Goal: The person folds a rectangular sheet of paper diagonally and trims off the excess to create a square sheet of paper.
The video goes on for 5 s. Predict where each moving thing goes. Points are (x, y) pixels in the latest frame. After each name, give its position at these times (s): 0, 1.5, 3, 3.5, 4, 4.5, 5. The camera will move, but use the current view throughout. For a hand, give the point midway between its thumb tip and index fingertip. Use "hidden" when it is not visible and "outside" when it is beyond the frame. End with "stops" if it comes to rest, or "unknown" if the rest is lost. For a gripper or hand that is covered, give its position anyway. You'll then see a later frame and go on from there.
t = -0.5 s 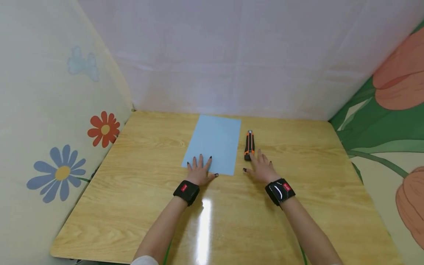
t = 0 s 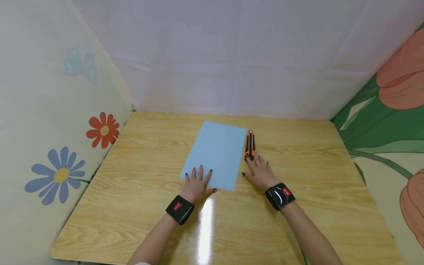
light blue paper sheet: (215, 155) (218, 174) (239, 193) (242, 194) (239, 199) (236, 202) (236, 202)
black and orange utility knife: (250, 146) (270, 142) stops
left hand: (207, 182) (204, 206) (230, 231) (215, 210) (218, 210) (212, 206) (211, 207)
right hand: (241, 166) (256, 157) (262, 160) (251, 163) (228, 182) (224, 193) (223, 196)

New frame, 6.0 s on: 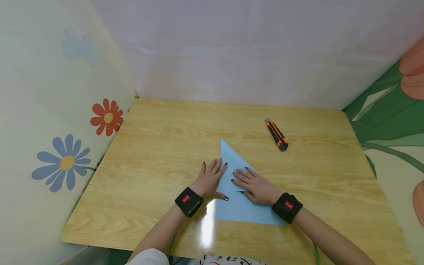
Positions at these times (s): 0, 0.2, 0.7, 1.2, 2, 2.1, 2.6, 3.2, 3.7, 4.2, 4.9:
light blue paper sheet: (240, 193) (241, 192) (243, 198) (245, 204) stops
right hand: (231, 187) (231, 188) (233, 175) (228, 162) (223, 161) unknown

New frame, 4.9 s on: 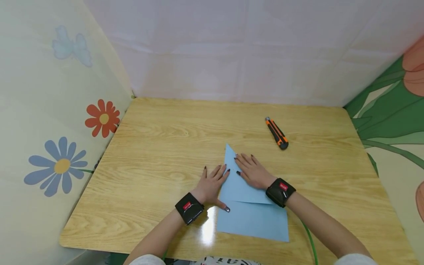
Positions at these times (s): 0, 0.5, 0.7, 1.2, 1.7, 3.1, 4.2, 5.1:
light blue paper sheet: (246, 202) (246, 202) (245, 203) (245, 203) (245, 203) (245, 202) (246, 202) (257, 204)
right hand: (232, 166) (237, 173) (238, 174) (243, 180) (248, 186) (270, 212) (274, 196) (262, 188)

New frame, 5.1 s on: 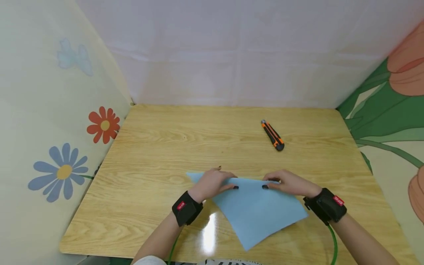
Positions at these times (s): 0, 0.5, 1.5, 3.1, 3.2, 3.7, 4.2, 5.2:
light blue paper sheet: (255, 203) (247, 160) (252, 172) (248, 204) (247, 205) (250, 203) (252, 199) (245, 188)
left hand: (229, 183) (215, 163) (213, 163) (222, 192) (222, 191) (230, 186) (232, 181) (228, 168)

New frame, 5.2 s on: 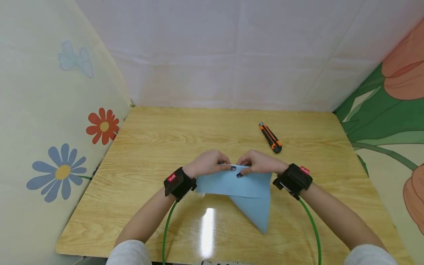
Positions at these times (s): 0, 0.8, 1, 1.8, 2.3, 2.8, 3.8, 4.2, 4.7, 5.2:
light blue paper sheet: (243, 188) (244, 191) (243, 192) (239, 192) (238, 193) (236, 194) (241, 192) (243, 193) (247, 193) (249, 193)
left hand: (226, 169) (226, 171) (226, 172) (220, 172) (218, 172) (216, 172) (218, 171) (216, 172) (209, 170) (205, 171)
right hand: (232, 174) (231, 173) (230, 172) (236, 173) (241, 173) (247, 173) (247, 174) (250, 174) (254, 174) (256, 175)

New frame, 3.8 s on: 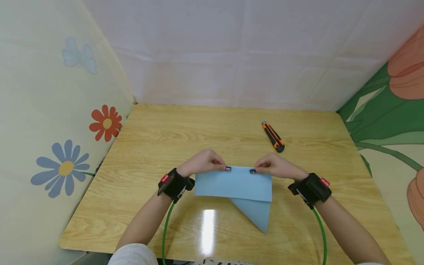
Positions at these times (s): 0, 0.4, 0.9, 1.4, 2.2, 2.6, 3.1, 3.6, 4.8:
light blue paper sheet: (243, 191) (246, 191) (250, 192) (252, 191) (244, 189) (246, 190) (242, 184) (239, 190) (230, 180)
left hand: (221, 170) (219, 170) (212, 168) (207, 169) (216, 170) (225, 170) (218, 164) (203, 161) (231, 192)
right hand: (249, 172) (252, 173) (256, 173) (259, 174) (249, 173) (240, 171) (250, 165) (260, 178) (273, 158)

